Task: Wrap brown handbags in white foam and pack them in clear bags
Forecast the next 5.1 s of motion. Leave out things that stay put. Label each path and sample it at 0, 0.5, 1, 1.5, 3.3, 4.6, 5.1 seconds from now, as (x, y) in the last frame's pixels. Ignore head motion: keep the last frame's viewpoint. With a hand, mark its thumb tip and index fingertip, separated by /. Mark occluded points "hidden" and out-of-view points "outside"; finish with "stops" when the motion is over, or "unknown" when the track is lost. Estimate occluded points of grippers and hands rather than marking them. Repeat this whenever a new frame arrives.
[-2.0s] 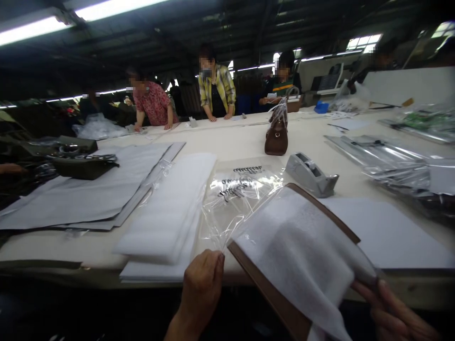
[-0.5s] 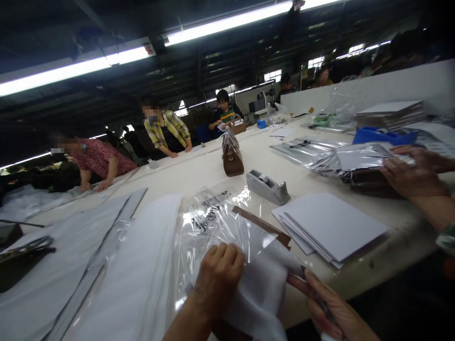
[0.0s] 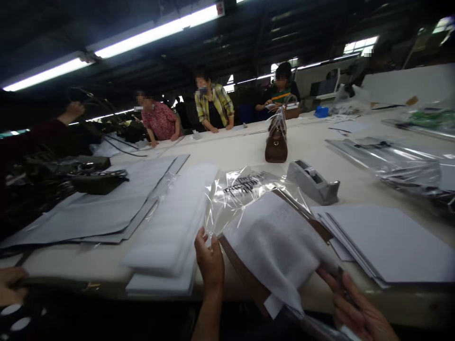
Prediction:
brown handbag with foam wrap: (274, 254) (282, 238) (276, 232) (254, 224) (250, 203) (244, 202) (246, 200)
white foam sheet: (276, 246) (283, 228) (276, 224) (245, 216) (250, 193) (238, 189) (245, 194)
clear printed plastic bag: (249, 204) (263, 213) (252, 207) (242, 212) (250, 210) (242, 211) (242, 209)
left hand: (215, 236)/(204, 228) (225, 244)/(226, 245) (231, 242)/(230, 230) (318, 216)/(302, 174) (230, 239)/(235, 248) (243, 214)/(249, 204) unknown
right hand: (343, 277)/(324, 274) (339, 268)/(319, 259) (325, 258)/(306, 253) (318, 248)/(296, 250) (285, 213)/(282, 212) (239, 193)/(241, 181) (280, 259)/(270, 248)

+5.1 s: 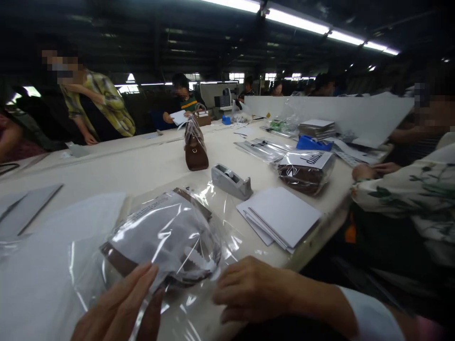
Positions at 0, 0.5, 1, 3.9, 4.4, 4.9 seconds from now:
clear printed plastic bag: (161, 259) (158, 257) (158, 257) (163, 270) (150, 282) (172, 262)
white cardboard sheet: (284, 214) (284, 214) (284, 214) (253, 338) (199, 264) hidden
right hand: (221, 317)/(208, 301) (304, 232)/(285, 224) (304, 233)/(291, 230) (256, 275)/(254, 271) (230, 244)/(231, 239) unknown

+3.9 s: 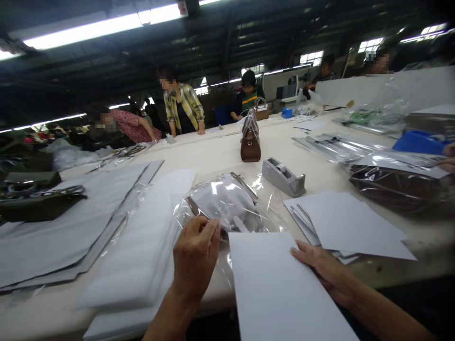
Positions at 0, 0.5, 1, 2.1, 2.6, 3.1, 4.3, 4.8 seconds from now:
brown handbag with foam wrap: (224, 207) (224, 207) (224, 207) (224, 207) (224, 207) (226, 201) (223, 207) (203, 209)
clear printed plastic bag: (224, 216) (218, 218) (227, 216) (228, 215) (227, 212) (233, 210) (227, 218) (201, 217)
white cardboard sheet: (281, 289) (245, 225) hidden (219, 192) (219, 192) (220, 189) (218, 194) (198, 201)
white cardboard sheet with brown back: (352, 225) (352, 225) (352, 225) hidden (288, 282) (267, 244) hidden hidden
left hand: (219, 229)/(219, 221) (210, 237)/(213, 236) (225, 233)/(224, 235) (312, 270)/(316, 267) (238, 233)/(238, 235) (243, 229)/(235, 230) (247, 244)/(256, 230) (231, 218)/(224, 218)
right hand: (293, 250)/(292, 249) (273, 220)/(274, 218) unknown

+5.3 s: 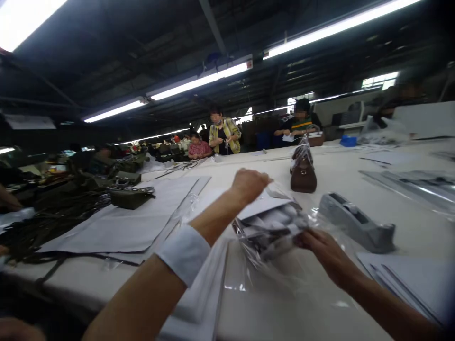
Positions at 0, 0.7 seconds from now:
brown handbag with foam wrap: (269, 225) (334, 311)
clear printed plastic bag: (270, 235) (323, 286)
white cardboard sheet: (263, 204) (362, 271)
left hand: (273, 183)/(264, 186) (263, 193)/(253, 206)
right hand: (297, 234)/(294, 242) (347, 194)/(355, 199)

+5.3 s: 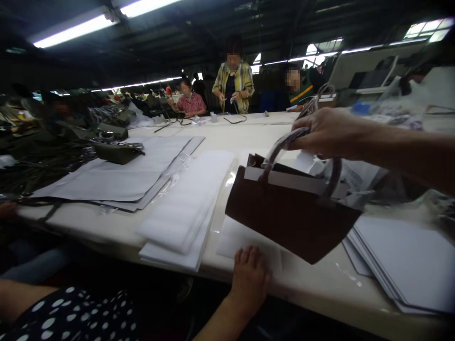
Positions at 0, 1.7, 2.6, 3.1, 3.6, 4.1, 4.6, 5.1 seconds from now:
brown handbag with wrapped handles: (291, 208) (251, 210) stops
white foam sheet: (245, 239) (248, 164) (235, 145) (241, 146) (252, 155) (261, 162) stops
right hand: (280, 144)/(290, 146) (265, 146)/(264, 147) (234, 127)/(228, 130) (249, 138)/(244, 130) (266, 154)/(264, 150) (276, 165)/(274, 159) (278, 169)/(275, 163) (275, 168)/(274, 166)

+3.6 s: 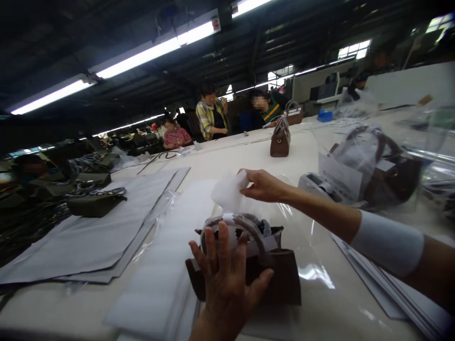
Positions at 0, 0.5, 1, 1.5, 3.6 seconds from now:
white foam sheet: (231, 194) (242, 199) (242, 201) (243, 198) (234, 214)
left hand: (267, 268)/(246, 241) (262, 267)/(255, 244) (257, 264)/(261, 256) (254, 252)/(267, 250) unknown
right hand: (245, 192)/(241, 188) (258, 202)/(254, 195) (261, 206)/(257, 200) (259, 204)/(257, 202) (243, 211)/(241, 209)

